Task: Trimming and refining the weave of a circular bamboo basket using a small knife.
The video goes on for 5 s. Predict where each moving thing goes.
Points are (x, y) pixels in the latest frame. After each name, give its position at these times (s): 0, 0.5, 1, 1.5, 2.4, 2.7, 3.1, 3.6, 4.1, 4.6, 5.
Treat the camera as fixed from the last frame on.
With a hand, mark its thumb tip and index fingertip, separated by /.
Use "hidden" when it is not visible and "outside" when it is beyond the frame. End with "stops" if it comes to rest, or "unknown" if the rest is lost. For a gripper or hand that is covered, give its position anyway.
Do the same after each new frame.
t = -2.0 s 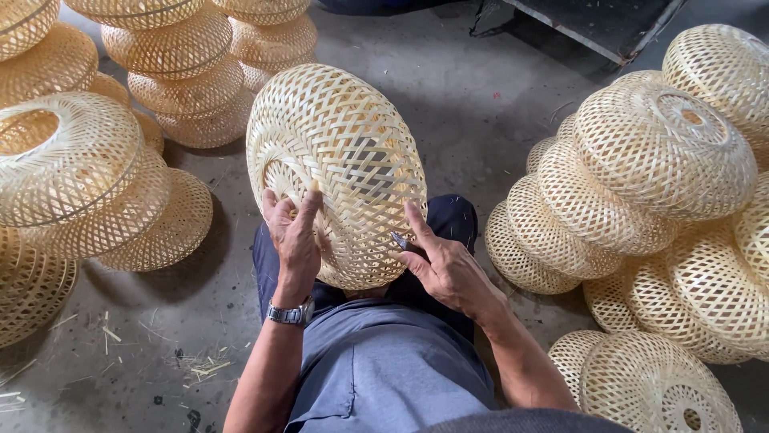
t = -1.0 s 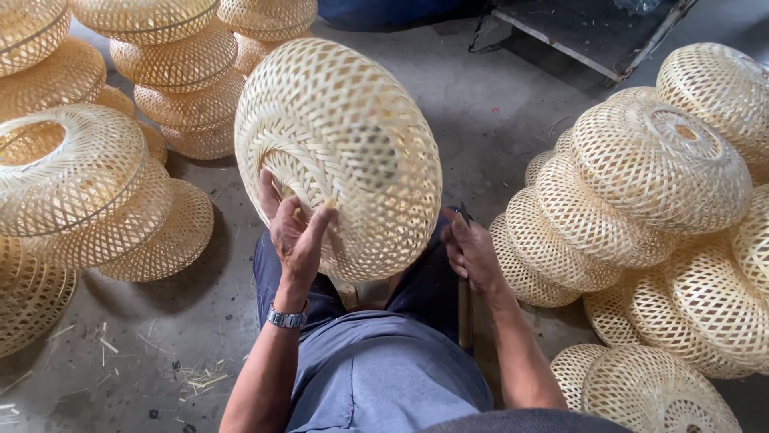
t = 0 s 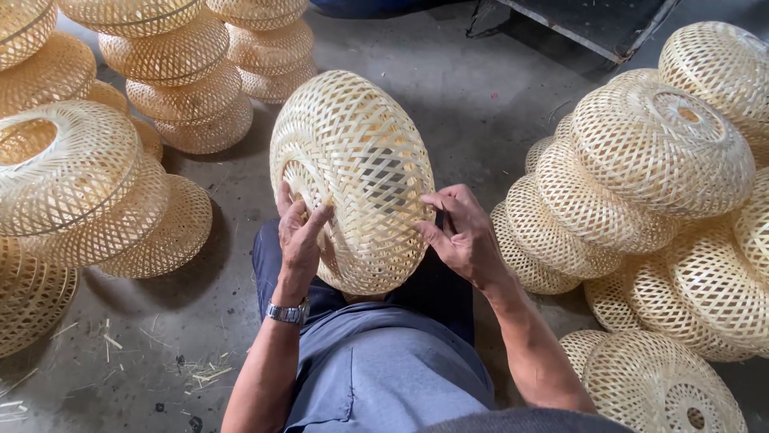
round woven bamboo basket: (352, 182) (353, 186) (363, 202) (363, 205) (349, 199) (350, 201) (349, 193) (328, 177) (306, 156) (288, 140) (284, 134)
small knife with long wooden handle: (463, 247) (499, 226) (506, 232) (504, 239) (503, 249) (514, 249) (492, 248) (475, 263) (485, 264) (491, 263) (499, 262)
left hand: (326, 208)/(329, 207) (331, 215)/(329, 216) (338, 221)/(338, 212) (338, 218)/(336, 210) (344, 214)/(324, 220) (340, 214)/(328, 212) (343, 216)/(323, 219) (349, 218)/(316, 224) (352, 220)/(312, 228) (357, 219)/(314, 221) (362, 222)/(315, 218)
right hand: (416, 227)/(424, 197) (431, 214)/(433, 161) (435, 233)/(409, 203) (490, 177)/(493, 142) (430, 239)/(408, 208) (447, 213)/(437, 184) (443, 225)/(446, 185) (414, 242)/(427, 190) (419, 237)/(434, 182) (423, 236)/(438, 178) (424, 236)/(441, 177)

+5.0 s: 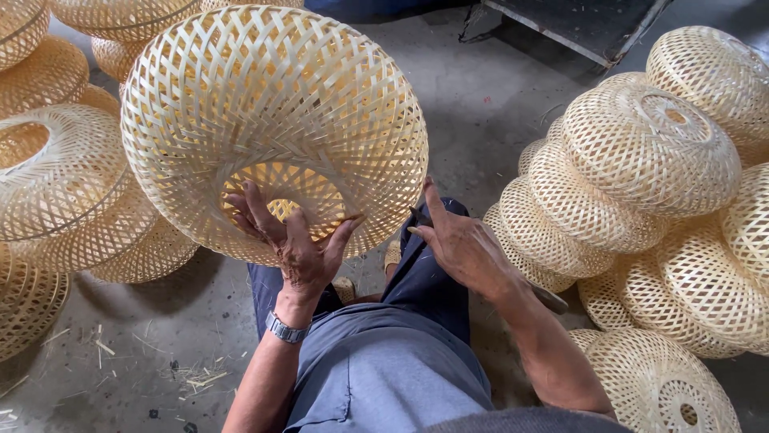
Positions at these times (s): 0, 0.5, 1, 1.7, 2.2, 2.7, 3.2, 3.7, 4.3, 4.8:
round woven bamboo basket: (275, 135) (305, 171) (328, 189) (325, 189) (341, 207) (333, 189) (336, 193) (340, 193) (332, 188) (321, 177)
small knife with long wooden handle: (490, 259) (455, 258) (485, 250) (471, 257) (504, 243) (493, 258) (495, 253) (490, 249) (481, 245) (474, 242)
left hand: (354, 221)/(307, 217) (345, 220)/(308, 228) (339, 220)/(315, 218) (346, 219)/(313, 227) (349, 220)/(322, 217) (342, 213)/(310, 218) (338, 214)/(313, 217) (340, 217)/(314, 217) (316, 208)/(310, 214) (311, 214)/(301, 202)
right hand: (416, 234)/(432, 175) (413, 237)/(407, 201) (426, 237)/(415, 198) (418, 236)/(398, 203) (448, 209)/(436, 180) (427, 247)/(425, 195) (428, 244)/(421, 196) (433, 241)/(409, 211) (464, 207)/(465, 183) (405, 241)/(403, 183)

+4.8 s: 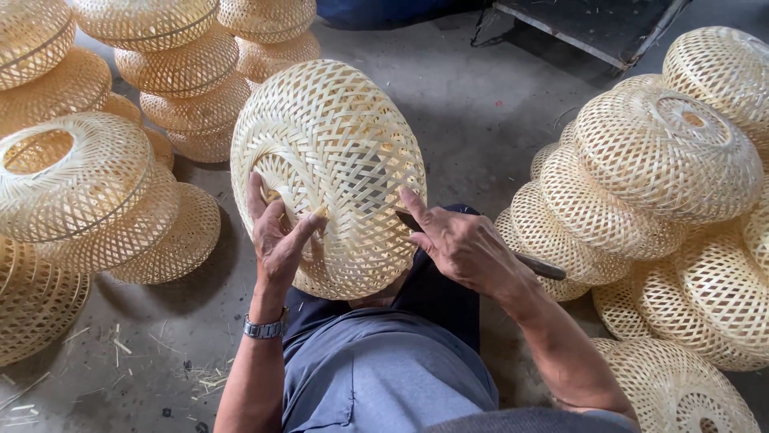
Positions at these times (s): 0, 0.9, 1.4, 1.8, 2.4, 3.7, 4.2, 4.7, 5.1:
round woven bamboo basket: (329, 179) (332, 184) (326, 177) (309, 172) (297, 173) (338, 195) (329, 198) (313, 184) (302, 183)
small knife with long wooden handle: (481, 244) (453, 252) (438, 257) (442, 268) (457, 254) hidden (496, 242) (500, 232) (508, 235)
left hand: (319, 215)/(309, 204) (301, 210)/(305, 207) (313, 216)/(311, 209) (320, 221)/(300, 226) (316, 221)/(294, 234) (310, 215)/(312, 218) (314, 214)/(308, 217) (325, 216)/(295, 214) (324, 215)/(290, 222)
right hand: (412, 243)/(410, 185) (458, 186)/(466, 151) (398, 230)/(407, 174) (401, 221)/(407, 175) (436, 196)/(438, 164) (438, 194)/(435, 166) (431, 231)/(428, 179) (420, 239)/(402, 187) (437, 219)/(395, 196)

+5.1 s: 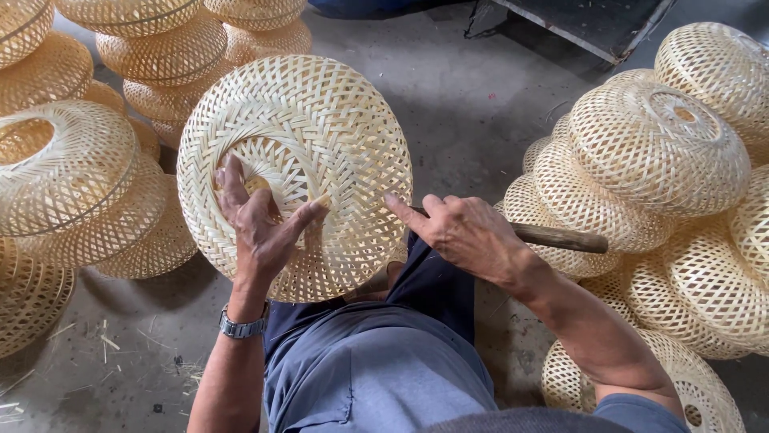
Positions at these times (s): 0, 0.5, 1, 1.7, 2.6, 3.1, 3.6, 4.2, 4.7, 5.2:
round woven bamboo basket: (296, 178) (325, 218) (313, 195) (301, 176) (308, 192) (332, 176) (327, 175) (324, 178) (336, 181) (323, 183)
small knife with long wooden handle: (505, 230) (477, 232) (486, 239) (492, 235) (482, 250) (469, 236) (437, 250) (443, 253) (456, 239) (438, 233)
left hand: (319, 210)/(284, 217) (317, 211)/(297, 215) (316, 208)/(290, 199) (316, 198)/(282, 200) (310, 197)/(287, 196) (308, 198)/(299, 200) (327, 210)/(300, 213) (323, 219)/(301, 210) (319, 202)/(314, 205) (330, 213)/(298, 227)
right hand: (433, 214)/(391, 191) (418, 238)/(384, 221) (439, 212)/(445, 166) (415, 241)/(400, 193) (427, 238)/(401, 221) (440, 221)/(447, 180) (394, 244)/(400, 208) (406, 241)/(410, 217) (415, 224)/(428, 197) (390, 223)/(396, 199)

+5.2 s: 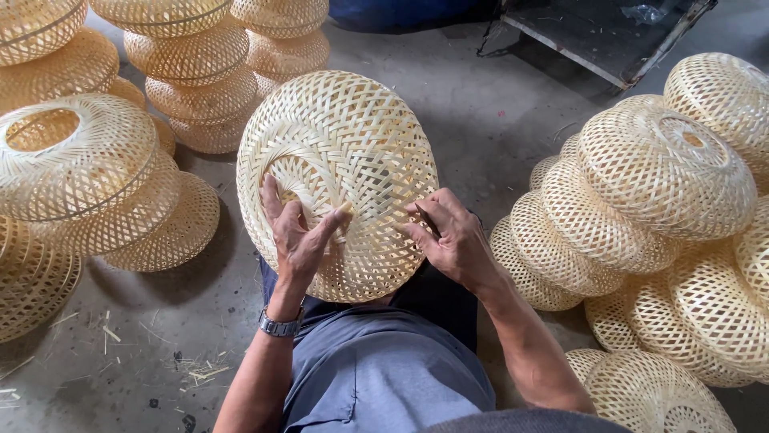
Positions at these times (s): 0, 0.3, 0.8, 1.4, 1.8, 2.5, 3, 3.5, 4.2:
round woven bamboo basket: (338, 185) (350, 201) (369, 213) (364, 173) (351, 160) (352, 173) (327, 173) (321, 168) (350, 202)
small knife with long wooden handle: (451, 241) (455, 247) (470, 252) (467, 284) (466, 282) (452, 271) (474, 245) (439, 254) (514, 197)
left hand: (343, 215)/(310, 227) (344, 220)/(322, 226) (362, 222)/(353, 209) (345, 188)/(341, 198) (361, 203)/(325, 205) (343, 199)/(338, 199) (377, 221)/(320, 186) (384, 227)/(339, 209) (357, 222)/(340, 216)
right hand: (404, 228)/(411, 204) (404, 246)/(405, 214) (413, 255)/(416, 226) (474, 226)/(467, 218) (466, 228)/(449, 226) (427, 236)/(436, 204) (446, 221)/(449, 199) (405, 239)/(414, 188) (496, 171)/(511, 142)

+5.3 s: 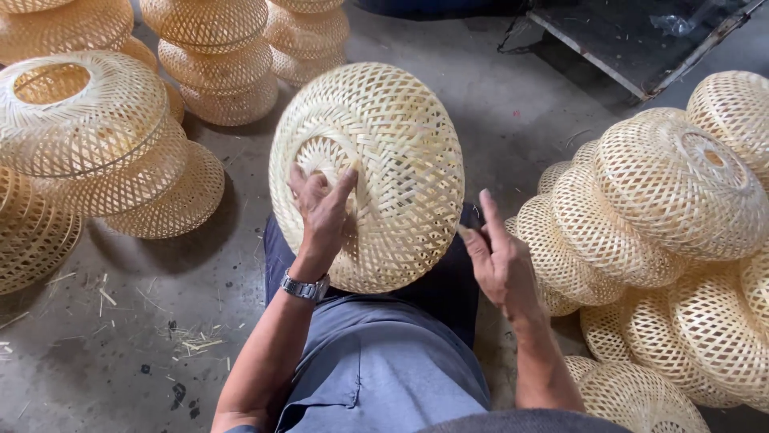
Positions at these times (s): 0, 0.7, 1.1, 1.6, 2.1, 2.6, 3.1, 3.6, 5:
round woven bamboo basket: (367, 177) (353, 166) (357, 167) (360, 171) (375, 160) (367, 177) (359, 176) (354, 174) (351, 172)
small knife with long wooden handle: (493, 247) (467, 268) (504, 247) (500, 248) (526, 245) (499, 268) (443, 259) (430, 260) (474, 270)
left hand: (351, 171)/(339, 198) (357, 177)/(336, 189) (370, 174)/(341, 181) (378, 182)/(348, 178) (374, 189)/(350, 178) (370, 182)/(344, 187) (362, 181)/(339, 198) (356, 179)/(336, 193) (339, 166)/(330, 187)
right hand: (467, 234)/(485, 194) (410, 240)/(423, 188) (426, 243)/(414, 195) (430, 245)/(401, 224) (536, 170)/(557, 138) (496, 210)/(499, 189) (405, 246)/(408, 215) (394, 248)/(399, 216) (408, 243)/(406, 196)

